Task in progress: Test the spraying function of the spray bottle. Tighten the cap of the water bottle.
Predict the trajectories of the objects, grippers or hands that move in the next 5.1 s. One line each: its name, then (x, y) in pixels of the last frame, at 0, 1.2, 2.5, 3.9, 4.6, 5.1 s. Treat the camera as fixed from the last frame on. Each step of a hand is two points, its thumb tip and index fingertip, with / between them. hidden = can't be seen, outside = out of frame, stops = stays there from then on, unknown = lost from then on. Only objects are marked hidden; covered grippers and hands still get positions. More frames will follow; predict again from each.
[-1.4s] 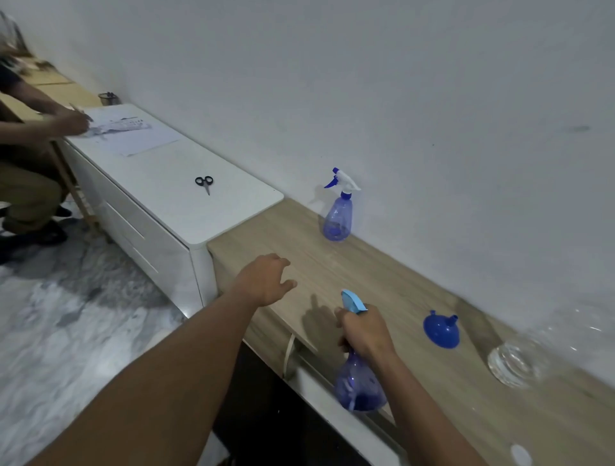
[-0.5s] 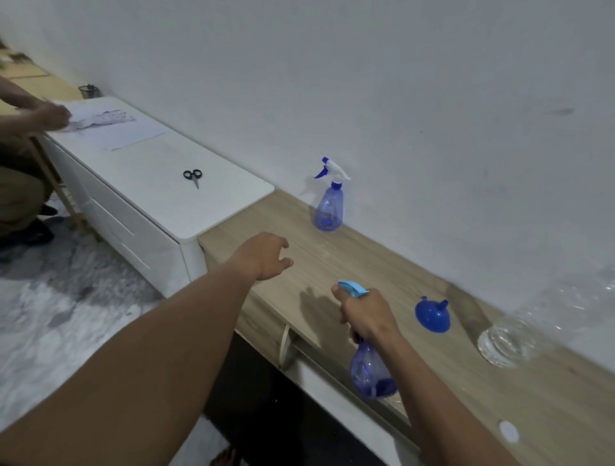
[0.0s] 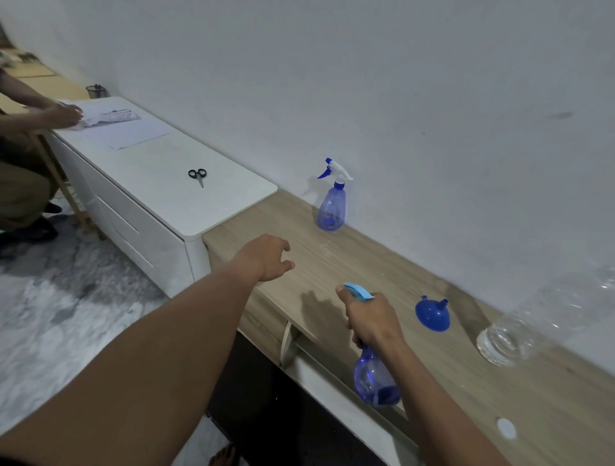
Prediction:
purple spray bottle with light blue and pink head: (373, 363) (348, 364) (351, 322) (369, 227) stops
left hand: (293, 261)/(285, 245) (292, 267)/(285, 251) (303, 263)/(298, 247) (358, 238)/(361, 223) (457, 280)/(465, 265) (534, 332)/(531, 293)
right hand: (341, 285)/(349, 312) (342, 294)/(345, 324) (350, 274)/(353, 281) (382, 210)/(387, 202) (475, 323)/(487, 321) (515, 418)/(521, 402)

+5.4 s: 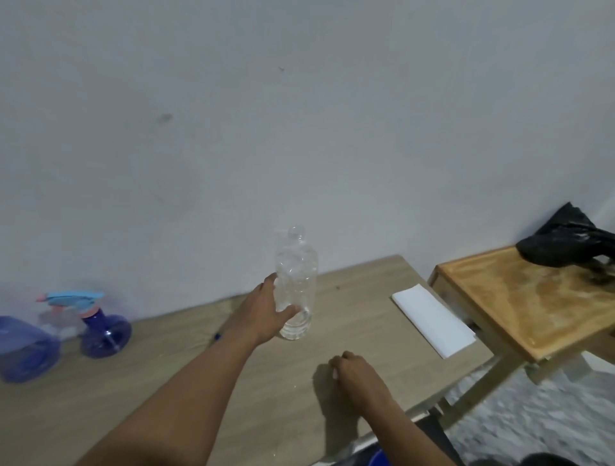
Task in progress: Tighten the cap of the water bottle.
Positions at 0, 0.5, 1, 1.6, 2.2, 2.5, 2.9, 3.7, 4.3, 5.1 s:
clear plastic water bottle: (296, 281) (298, 281) (297, 280) (295, 284) (294, 285) (294, 286) (294, 284) (294, 283) (294, 277) (217, 269)
white bottle cap: hidden (313, 216) (299, 222) (295, 223) (300, 227) (301, 227) (299, 226) (298, 228) (294, 230) (206, 217)
blue funnel: (217, 336) (217, 336) (217, 336) (217, 336) (217, 336) (217, 336) (217, 336) (217, 336) (217, 336) (183, 324)
left hand: (302, 305)/(278, 273) (314, 295)/(281, 266) (310, 292)/(281, 265) (309, 294)/(280, 268) (311, 294)/(279, 266) (312, 294)/(280, 265) (313, 292)/(280, 264) (312, 294)/(280, 267) (287, 319)/(258, 282) (190, 333)/(170, 319)
right hand: (340, 372)/(335, 366) (305, 221)/(301, 208) (296, 227)/(288, 217) (287, 230)/(288, 225) (287, 233)/(298, 231) (290, 231)/(303, 231) (289, 230)/(302, 230) (293, 235)/(292, 229) (281, 288)/(313, 235) (207, 274)/(232, 225)

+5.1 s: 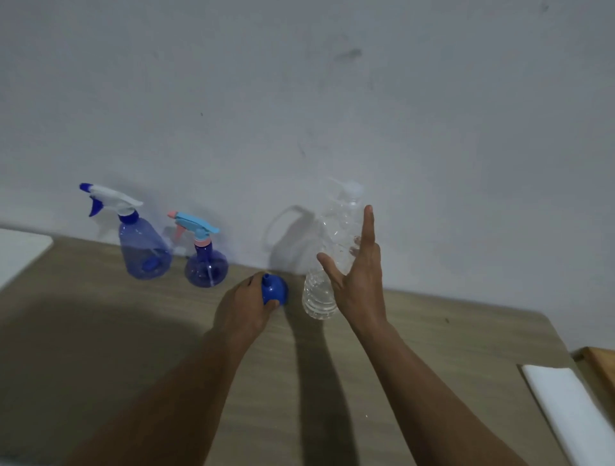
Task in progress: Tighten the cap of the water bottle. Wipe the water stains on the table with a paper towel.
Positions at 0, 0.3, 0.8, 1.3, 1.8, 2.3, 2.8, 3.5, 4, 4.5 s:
clear plastic water bottle: (333, 252) (321, 241) stops
white bottle cap: (352, 190) (334, 185) stops
blue funnel: (274, 289) (269, 281) (263, 283) stops
white paper towel: (573, 413) (573, 413) (573, 413) (573, 413) (573, 413) (578, 421) (575, 416) outside (544, 349) (297, 331)
left hand: (277, 301)/(264, 279) (272, 294)/(260, 270) (295, 310)/(296, 302) (474, 373)/(475, 345) (559, 406)/(558, 385) (550, 416)/(563, 404) (588, 401)/(585, 399) outside (524, 319)/(526, 328) (255, 297)/(254, 301)
right hand: (323, 253)/(372, 209) (302, 248)/(354, 205) (357, 287)/(383, 260) (541, 431)/(567, 431) (611, 465)/outside (600, 454)/(594, 458) outside outside outside/(610, 369) (321, 341)/(319, 345)

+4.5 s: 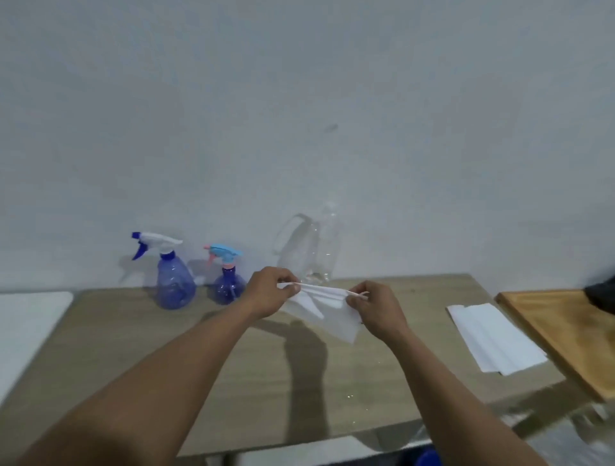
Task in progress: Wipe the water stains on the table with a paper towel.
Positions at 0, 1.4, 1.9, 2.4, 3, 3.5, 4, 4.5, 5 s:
white paper towel: (325, 307) (181, 347) (304, 337) (354, 357) (296, 383) (166, 377) (112, 409) (237, 414) (364, 398)
left hand: (299, 285)/(298, 288) (166, 347)/(164, 333) (298, 334)/(294, 313) (348, 358)/(342, 333) (282, 392)/(286, 360) (150, 387)/(157, 356) (86, 426)/(96, 386) (229, 423)/(219, 386) (370, 410)/(346, 376)
right hand: (349, 301)/(350, 303) (179, 347)/(194, 326) (309, 337)/(316, 319) (362, 363)/(363, 338) (297, 408)/(315, 393) (168, 394)/(180, 358) (110, 435)/(138, 426) (251, 431)/(253, 403) (383, 407)/(375, 398)

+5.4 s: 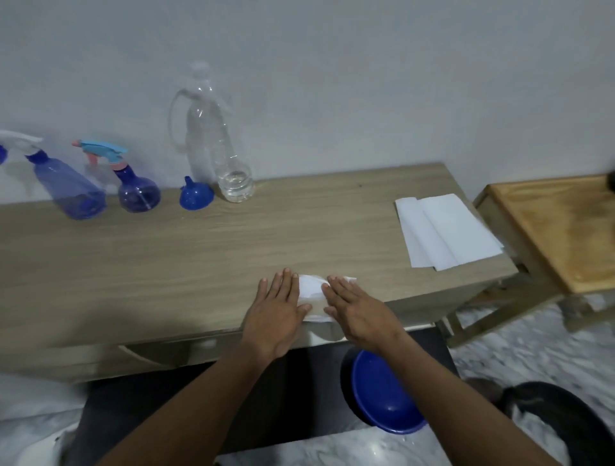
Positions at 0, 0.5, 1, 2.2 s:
white paper towel: (313, 295) (365, 308) (484, 313) outside
left hand: (309, 302)/(295, 271) (341, 303)/(359, 291) (459, 294)/(454, 296) outside
right hand: (327, 304)/(327, 283) (399, 315)/(378, 301) (518, 330)/(525, 334) outside

